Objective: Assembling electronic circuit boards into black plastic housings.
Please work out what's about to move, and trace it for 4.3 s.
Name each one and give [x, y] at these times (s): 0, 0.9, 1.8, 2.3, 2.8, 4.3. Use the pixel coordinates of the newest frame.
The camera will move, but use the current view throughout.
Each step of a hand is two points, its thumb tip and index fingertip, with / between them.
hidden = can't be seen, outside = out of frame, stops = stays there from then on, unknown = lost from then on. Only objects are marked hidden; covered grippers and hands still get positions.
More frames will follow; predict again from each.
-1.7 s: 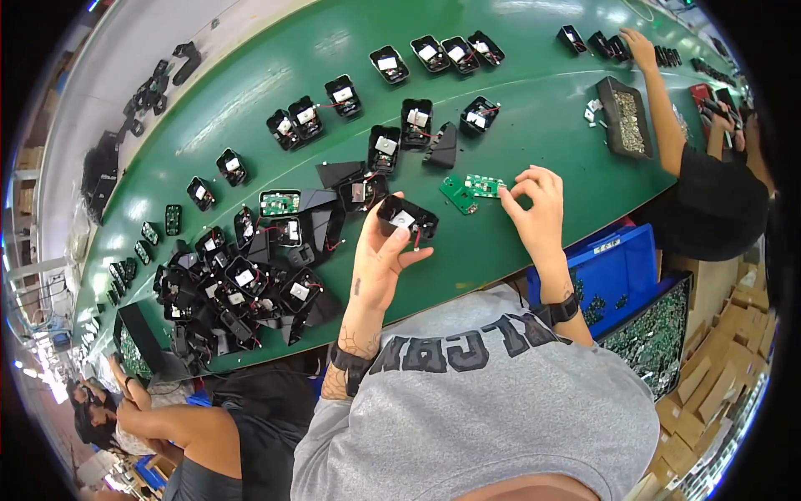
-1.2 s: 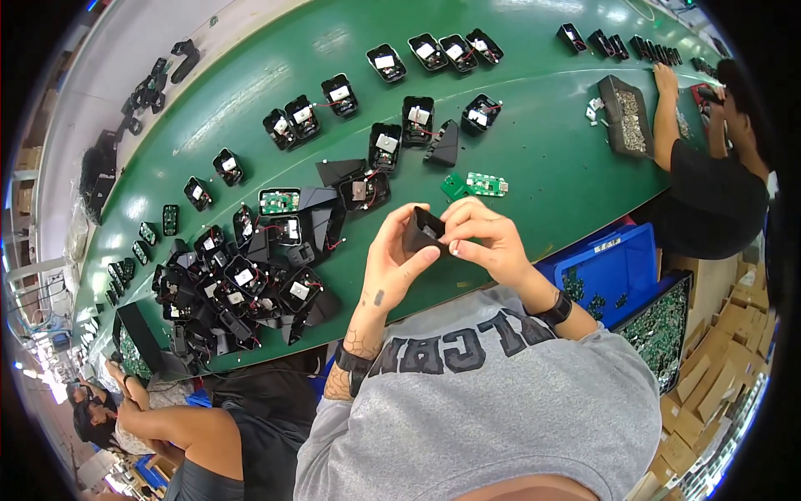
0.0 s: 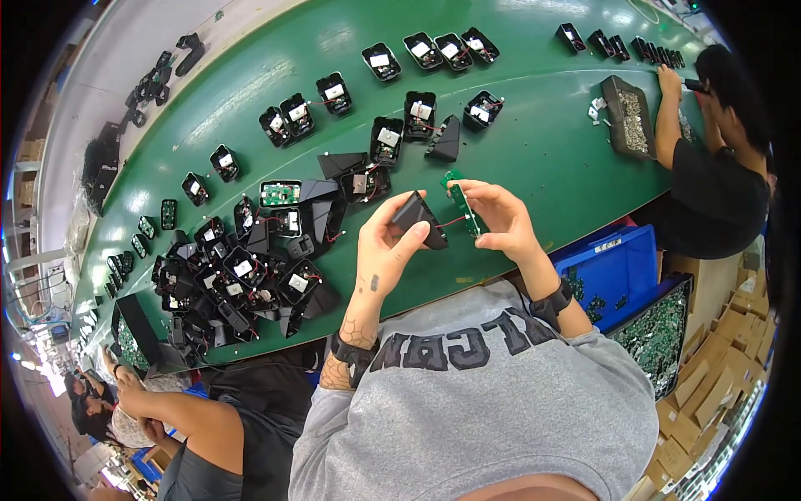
green circuit board: [466, 210] [458, 218] [434, 208] [437, 207] [429, 205] [429, 200]
left hand: [426, 224]/[419, 195] [421, 224]/[411, 185] [434, 212]/[421, 193] [438, 214]/[421, 195] [429, 209]/[419, 191] [429, 208]/[414, 190]
right hand: [475, 247]/[464, 193] [473, 249]/[458, 213] [458, 209]/[451, 206] [452, 220]/[456, 219] [450, 225]/[448, 216] [448, 212]/[452, 213]

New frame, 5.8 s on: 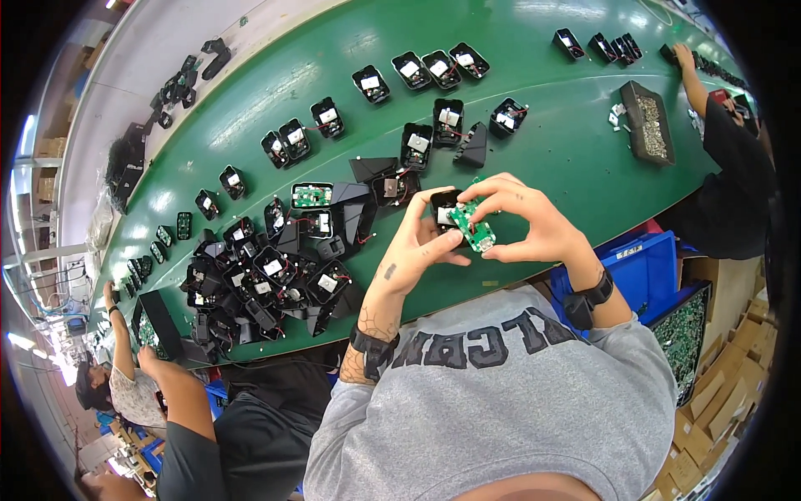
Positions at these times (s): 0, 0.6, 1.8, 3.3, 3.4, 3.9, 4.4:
black plastic housing: [447, 210] [450, 212] [466, 224] [185, 222] [184, 223] [179, 232] [179, 232]
green circuit board: [472, 225] [457, 212] [466, 225] hidden hidden hidden hidden
black plastic housing: [208, 204] [208, 204] [208, 204] [208, 204] [208, 204] [166, 177] [435, 233]
green circuit board: [480, 192] [480, 192] [480, 192] [480, 192] [492, 205] [535, 190] [478, 179]
left hand: [461, 235]/[451, 191] [447, 222]/[444, 178] [467, 245]/[451, 185] [186, 213]/[182, 213] [198, 206]/[192, 210] [156, 188]/[154, 174] [422, 234]/[435, 199]
right hand: [494, 252]/[479, 222] [465, 245]/[455, 211] [470, 224]/[456, 195] [524, 213]/[511, 183] [519, 210]/[503, 181] [518, 224]/[518, 170] [511, 217]/[515, 191]

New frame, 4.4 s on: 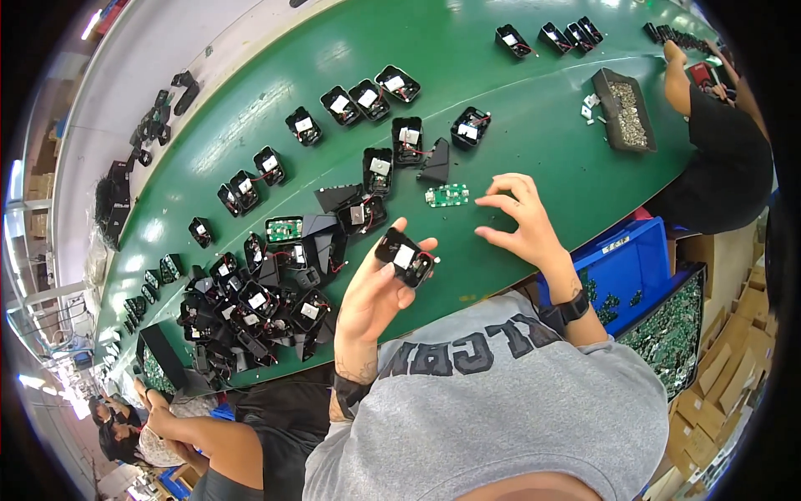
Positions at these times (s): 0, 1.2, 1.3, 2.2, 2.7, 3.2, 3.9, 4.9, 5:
black plastic housing: [405, 257] [408, 236] [409, 236] [412, 240] [418, 239] [420, 236] [417, 246] [415, 256] [408, 255]
green circuit board: [447, 195] [463, 239] [462, 239] [425, 238] [421, 237] [422, 237] [426, 242] [433, 256] [427, 250]
left hand: [389, 262]/[402, 223] [391, 239]/[397, 214] [392, 239]/[398, 214] [417, 236]/[407, 203] [421, 236]/[411, 205] [418, 243]/[408, 208] [428, 252]/[420, 221] [439, 257]/[432, 235] [433, 254]/[423, 230]
right hand: [484, 230]/[485, 204] [475, 268]/[455, 206] [473, 268]/[454, 206] [456, 258]/[444, 239] [448, 252]/[438, 239] [448, 234]/[443, 224] [446, 251]/[453, 246] [450, 254]/[459, 250] [444, 254]/[452, 250]

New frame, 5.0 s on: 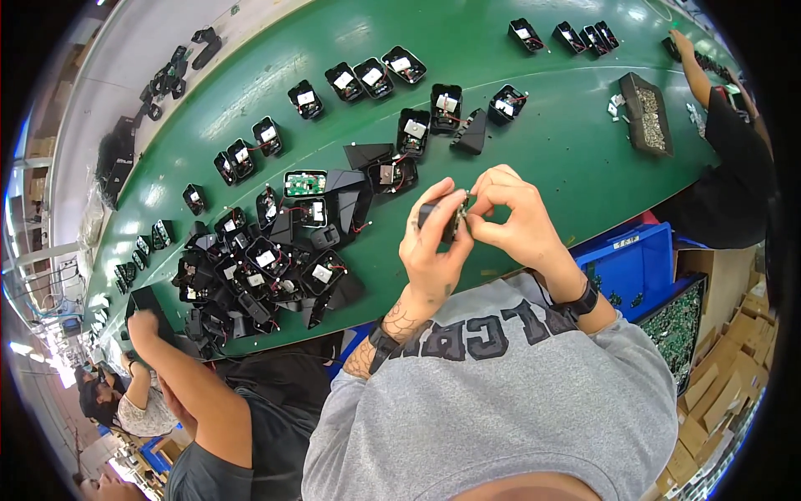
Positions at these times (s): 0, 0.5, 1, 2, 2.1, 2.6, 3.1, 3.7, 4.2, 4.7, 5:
black plastic housing: [438, 219] [438, 220] [439, 228] [443, 197] [443, 201] [454, 200] [462, 210] [459, 205] [466, 207] [455, 224] [460, 216]
left hand: [464, 220]/[460, 192] [460, 224]/[454, 189] [463, 230]/[454, 196] [450, 210]/[452, 170] [446, 203]/[449, 164] [461, 223]/[442, 163] [467, 225]/[447, 162] [467, 221]/[448, 160] [468, 232]/[449, 165] [459, 240]/[441, 190] [460, 232]/[447, 184]
right hand: [476, 221]/[485, 218] [471, 223]/[475, 216] [470, 230]/[472, 219] [471, 240]/[468, 193] [470, 234]/[462, 201] [476, 221]/[466, 175] [470, 214]/[456, 175] [469, 205]/[462, 171] [473, 210]/[468, 178] [603, 219]/[611, 202] [606, 268]/[616, 299]

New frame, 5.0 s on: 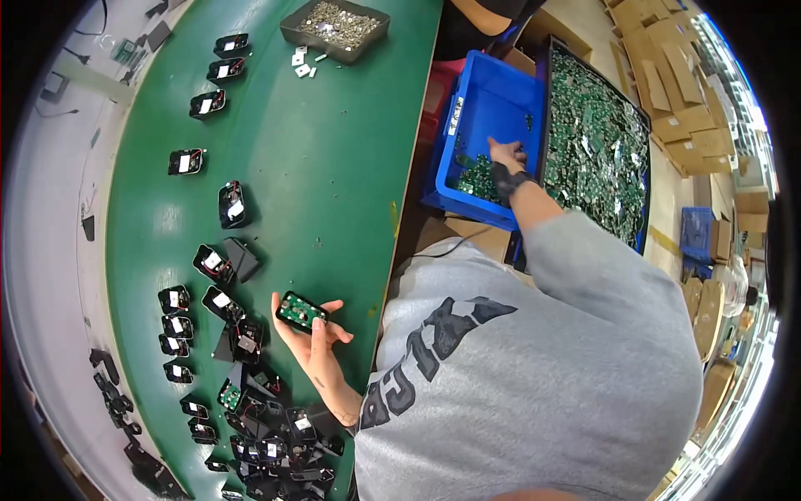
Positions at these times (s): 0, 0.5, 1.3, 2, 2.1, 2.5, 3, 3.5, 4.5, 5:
black plastic housing: [300, 313] [286, 315] [284, 326] [262, 370] [239, 403] [139, 371] [129, 355] stops
green circuit board: [300, 312] [286, 314] [283, 325] [262, 369] [239, 402] [137, 371] [130, 356] stops
handful of green circuit boards: [478, 178] [462, 160] [461, 172] [479, 100] [323, 212] [251, 398] [270, 347] stops
black plastic housing: [209, 462] [209, 462] [209, 462] [209, 462] [209, 462] [209, 462] [209, 462] [205, 447] [268, 324] [271, 320]
green circuit board: hidden hidden hidden hidden hidden hidden hidden hidden [289, 236] [282, 308]
left hand: [316, 317]/[278, 295] [309, 326]/[271, 309] [313, 330]/[274, 312] [307, 351]/[264, 330] [294, 366]/[244, 345] [180, 263]/[149, 252] [132, 361]/[124, 360] [214, 443]/[201, 445] [284, 346]/[260, 311] [295, 334]/[268, 306]
right hand: [485, 138]/[522, 144] [456, 176]/[477, 156] [462, 192]/[468, 169] [507, 83]/[498, 59] [413, 150]/[388, 105] [297, 273]/[273, 258] [334, 175]/[317, 166] [308, 153]/[296, 150] [276, 225]/[261, 221] [269, 290]/[251, 285]

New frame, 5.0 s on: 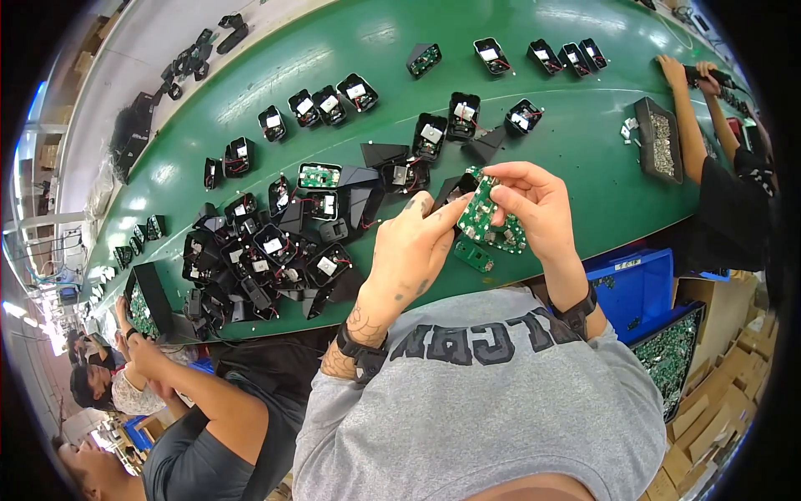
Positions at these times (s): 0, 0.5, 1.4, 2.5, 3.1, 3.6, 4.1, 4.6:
black plastic housing: [453, 200] [455, 198] [483, 227] [455, 179] [444, 188] [450, 180] [441, 175] [444, 186]
green circuit board: [479, 208] [475, 210] [480, 203] [471, 177] [471, 179] [462, 175] [457, 172] [468, 171]
left hand: [446, 228]/[471, 193] [451, 229]/[472, 192] [466, 225]/[478, 178] [465, 186]/[447, 146] [464, 189]/[436, 159] [462, 181]/[437, 146] [456, 179]/[432, 148] [460, 180]/[436, 160]
right hand: [494, 191]/[484, 170] [491, 196]/[483, 173] [501, 213]/[500, 181] [491, 198]/[491, 190] [490, 199]/[493, 194] [490, 189]/[495, 191] [476, 193]/[479, 182] [470, 189]/[472, 181]

